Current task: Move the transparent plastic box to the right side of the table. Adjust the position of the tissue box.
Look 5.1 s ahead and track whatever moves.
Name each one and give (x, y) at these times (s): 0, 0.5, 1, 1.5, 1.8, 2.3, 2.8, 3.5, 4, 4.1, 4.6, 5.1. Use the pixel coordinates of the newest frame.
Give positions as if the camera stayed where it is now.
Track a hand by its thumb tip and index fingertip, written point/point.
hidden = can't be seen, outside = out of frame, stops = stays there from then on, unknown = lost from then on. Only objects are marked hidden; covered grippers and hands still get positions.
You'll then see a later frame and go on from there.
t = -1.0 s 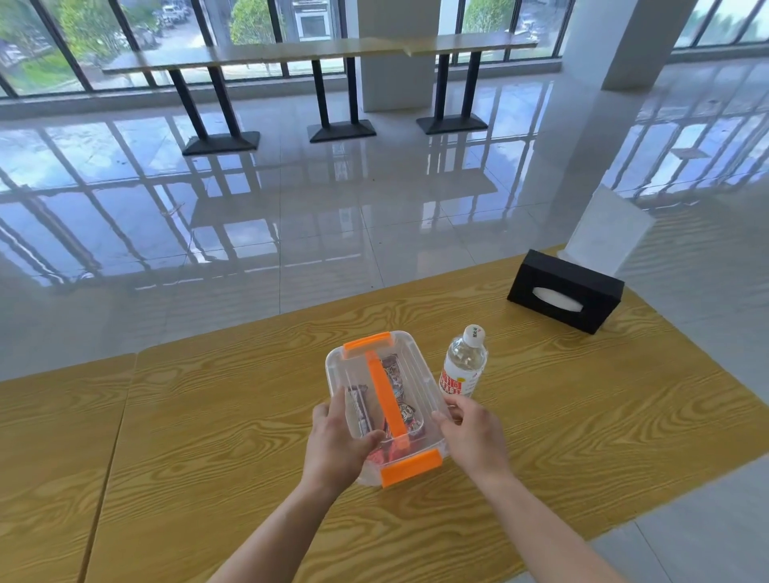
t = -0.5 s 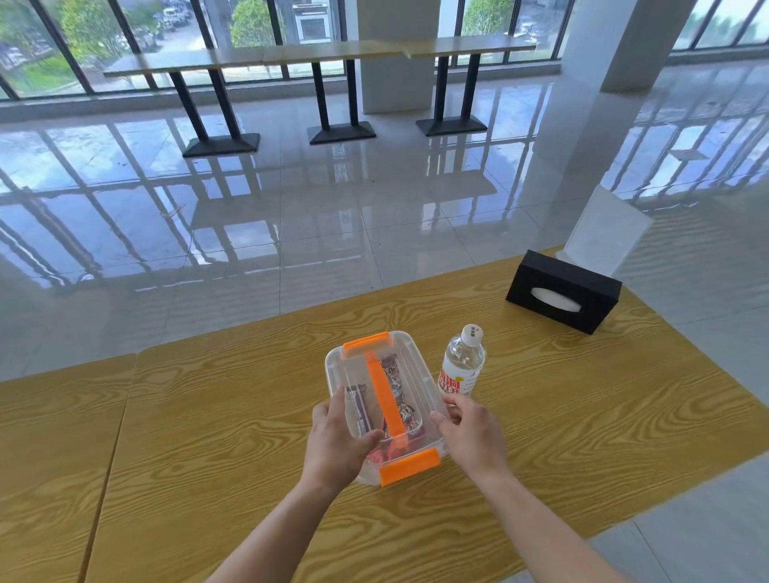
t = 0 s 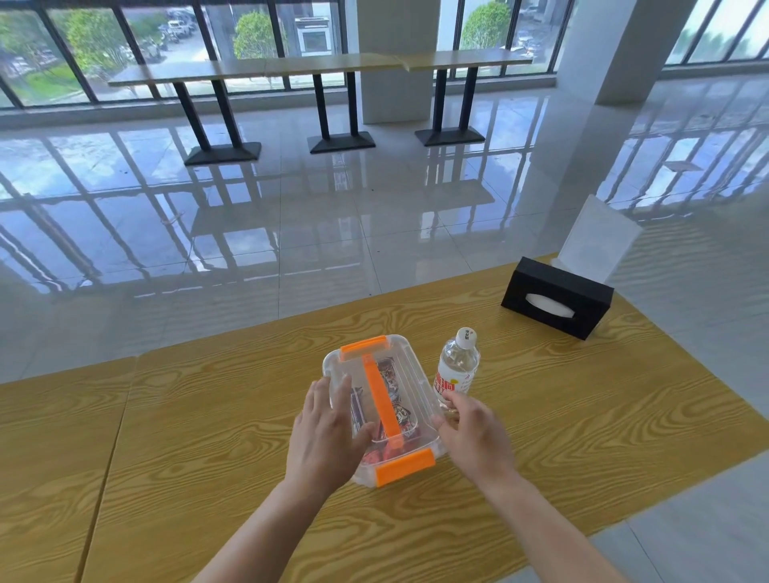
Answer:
black tissue box: (556, 298) (556, 298) (556, 298) (556, 298) (556, 298) (556, 298) (556, 298) (563, 295) (562, 311) (563, 313) (554, 314) (553, 322)
left hand: (375, 418)/(344, 367) (413, 422)/(386, 367) (478, 407)/(458, 345) (600, 414)/(593, 342) (661, 392)/(650, 329) (649, 346)/(634, 301) (590, 301)/(577, 267) (559, 272)/(530, 252) (558, 285)/(534, 272) (555, 286)/(534, 276) (540, 289)/(518, 272) (535, 308)/(507, 296)
right hand: (432, 415)/(443, 386) (451, 405)/(452, 373) (512, 398)/(517, 357) (618, 401)/(630, 358) (701, 379)/(708, 339) (711, 331)/(716, 301) (638, 307)/(645, 282) (593, 303)/(601, 273) (601, 319)/(602, 287) (603, 320)/(600, 289) (590, 288)/(587, 281) (606, 310)/(606, 305)

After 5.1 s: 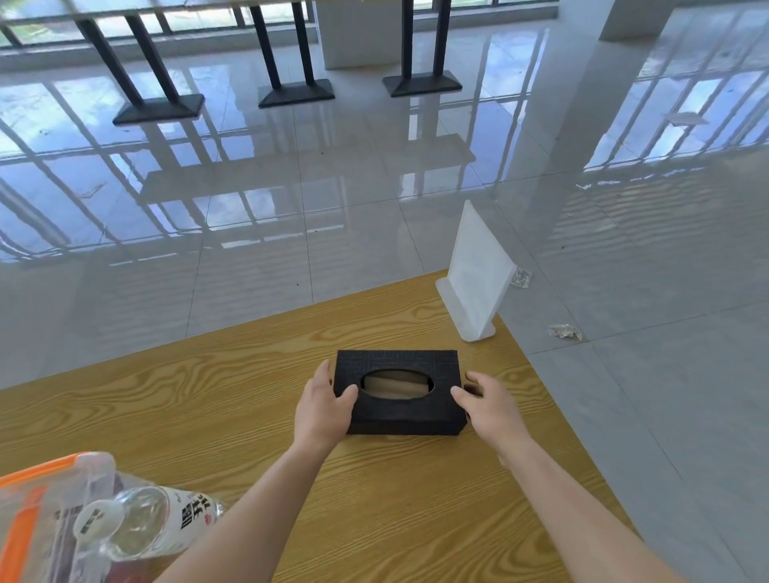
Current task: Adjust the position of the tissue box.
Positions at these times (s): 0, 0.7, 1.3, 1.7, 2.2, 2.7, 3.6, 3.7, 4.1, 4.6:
black tissue box: (398, 389) (401, 377) (395, 358) (394, 341) (392, 329) (392, 328) (394, 324) stops
left hand: (353, 383)/(328, 357) (375, 415)/(341, 361) (373, 393)/(333, 347) (373, 375)/(334, 333) (371, 360)/(331, 321) (370, 360)/(333, 319) (375, 352)/(342, 317) (375, 351)/(342, 316) stops
right hand: (453, 387)/(467, 370) (445, 403)/(458, 361) (442, 373)/(453, 335) (440, 352)/(452, 318) (436, 338)/(444, 309) (457, 343)/(454, 316) (472, 336)/(466, 319) stops

